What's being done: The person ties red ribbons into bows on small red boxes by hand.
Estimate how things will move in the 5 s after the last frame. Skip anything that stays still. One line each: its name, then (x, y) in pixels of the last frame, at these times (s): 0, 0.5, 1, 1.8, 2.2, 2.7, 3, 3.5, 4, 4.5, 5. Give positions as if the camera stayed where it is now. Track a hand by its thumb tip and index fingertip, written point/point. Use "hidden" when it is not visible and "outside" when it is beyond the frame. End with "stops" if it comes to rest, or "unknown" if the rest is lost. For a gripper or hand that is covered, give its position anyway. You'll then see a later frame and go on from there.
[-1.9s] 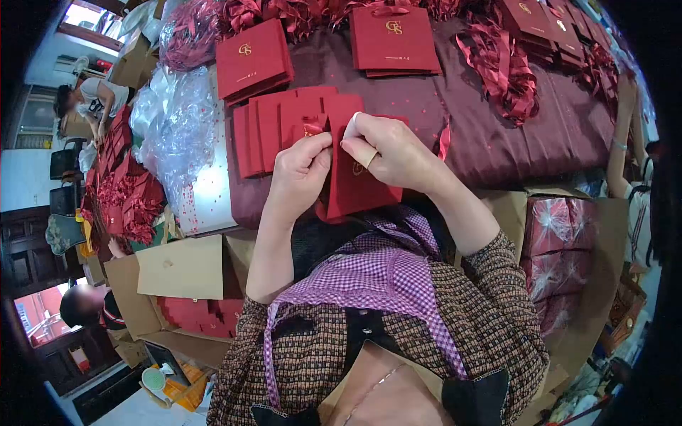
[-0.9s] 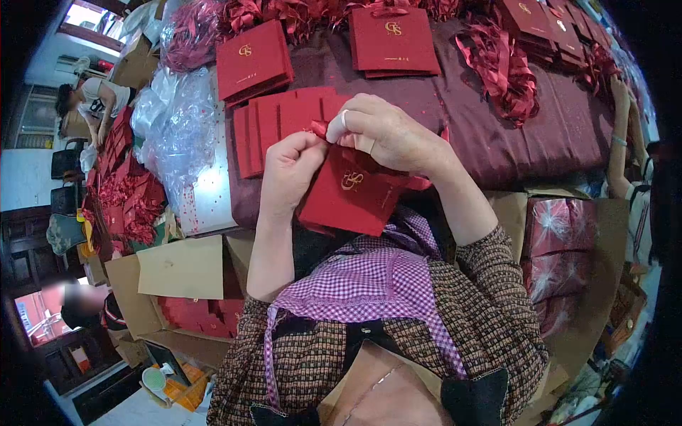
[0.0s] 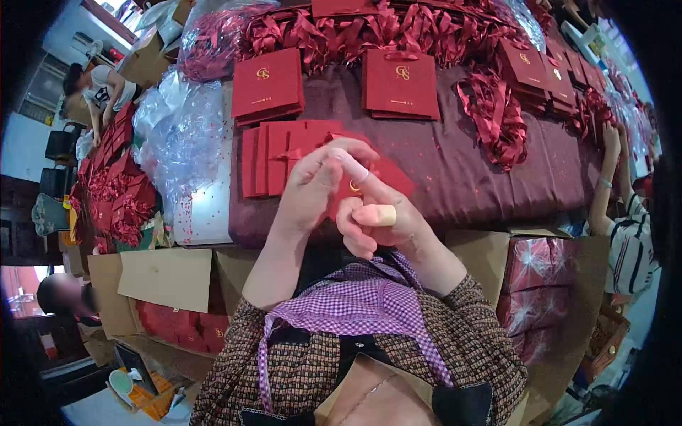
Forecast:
red paper gift bag with gold logo: (371, 176) (371, 176) (371, 176) (368, 190) (369, 188) (375, 175) (376, 174) (374, 170) (373, 168) (376, 165) (376, 187)
red satin ribbon: (386, 187) (359, 166) (367, 173) (375, 179) (398, 171) (362, 157) (361, 158) (361, 156) (358, 154) (359, 154) (356, 160)
left hand: (332, 163)/(362, 152) (369, 201)/(367, 208) (378, 183)/(396, 195) (329, 184)/(319, 177) (330, 173)/(323, 173) (328, 178)/(329, 169) (327, 184)/(329, 173) (327, 182)/(329, 171) (327, 185)/(329, 173) (331, 189)/(333, 179) (337, 200)/(336, 195)
right hand: (362, 212)/(329, 157) (354, 237)/(331, 222) (365, 228)/(336, 170) (408, 232)/(400, 227) (446, 196)/(438, 177) (352, 200)/(354, 192) (351, 196)/(354, 190) (349, 191)/(354, 186) (346, 188)/(352, 185) (348, 190)/(356, 186) (356, 206)/(356, 180)

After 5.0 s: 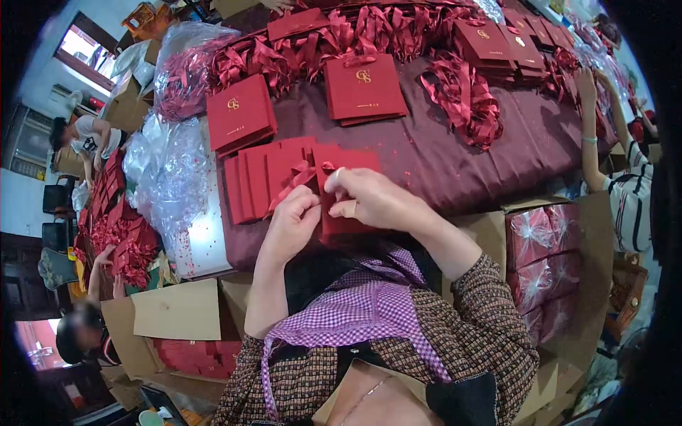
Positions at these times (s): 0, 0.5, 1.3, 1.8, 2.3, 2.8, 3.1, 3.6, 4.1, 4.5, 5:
red paper gift bag with gold logo: (350, 192) (341, 215) (349, 226) (321, 238) (334, 102) (356, 82) stops
red satin ribbon: (327, 170) (325, 176) (314, 197) (303, 198) (282, 99) (356, 62) (356, 55) stops
red paper gift bag with gold logo: (267, 189) (267, 189) (267, 189) (267, 189) (267, 189) (267, 189) (267, 189) (267, 189) (267, 189) (303, 195) (290, 207)
red satin ribbon: hidden hidden hidden hidden hidden hidden hidden (418, 139) (408, 138) (405, 138) (382, 170)
left hand: (318, 211)/(316, 207) (315, 211)/(322, 197) (252, 190)/(260, 187) (281, 189)/(292, 184) (226, 183)/(229, 173) (269, 189)/(254, 186) (287, 183)/(269, 178) (282, 176)/(272, 174) (286, 184)/(281, 178) (286, 187)/(284, 184) (289, 190)/(286, 179)
right hand: (336, 213)/(331, 189) (353, 242)/(313, 210) (335, 196)/(341, 195) (362, 279)/(311, 205) (395, 113)/(360, 94) (367, 116)/(360, 86) (428, 86)/(436, 71) (419, 171)/(414, 168) (406, 153)/(409, 140) (364, 150)/(363, 142) (311, 185)/(313, 178)

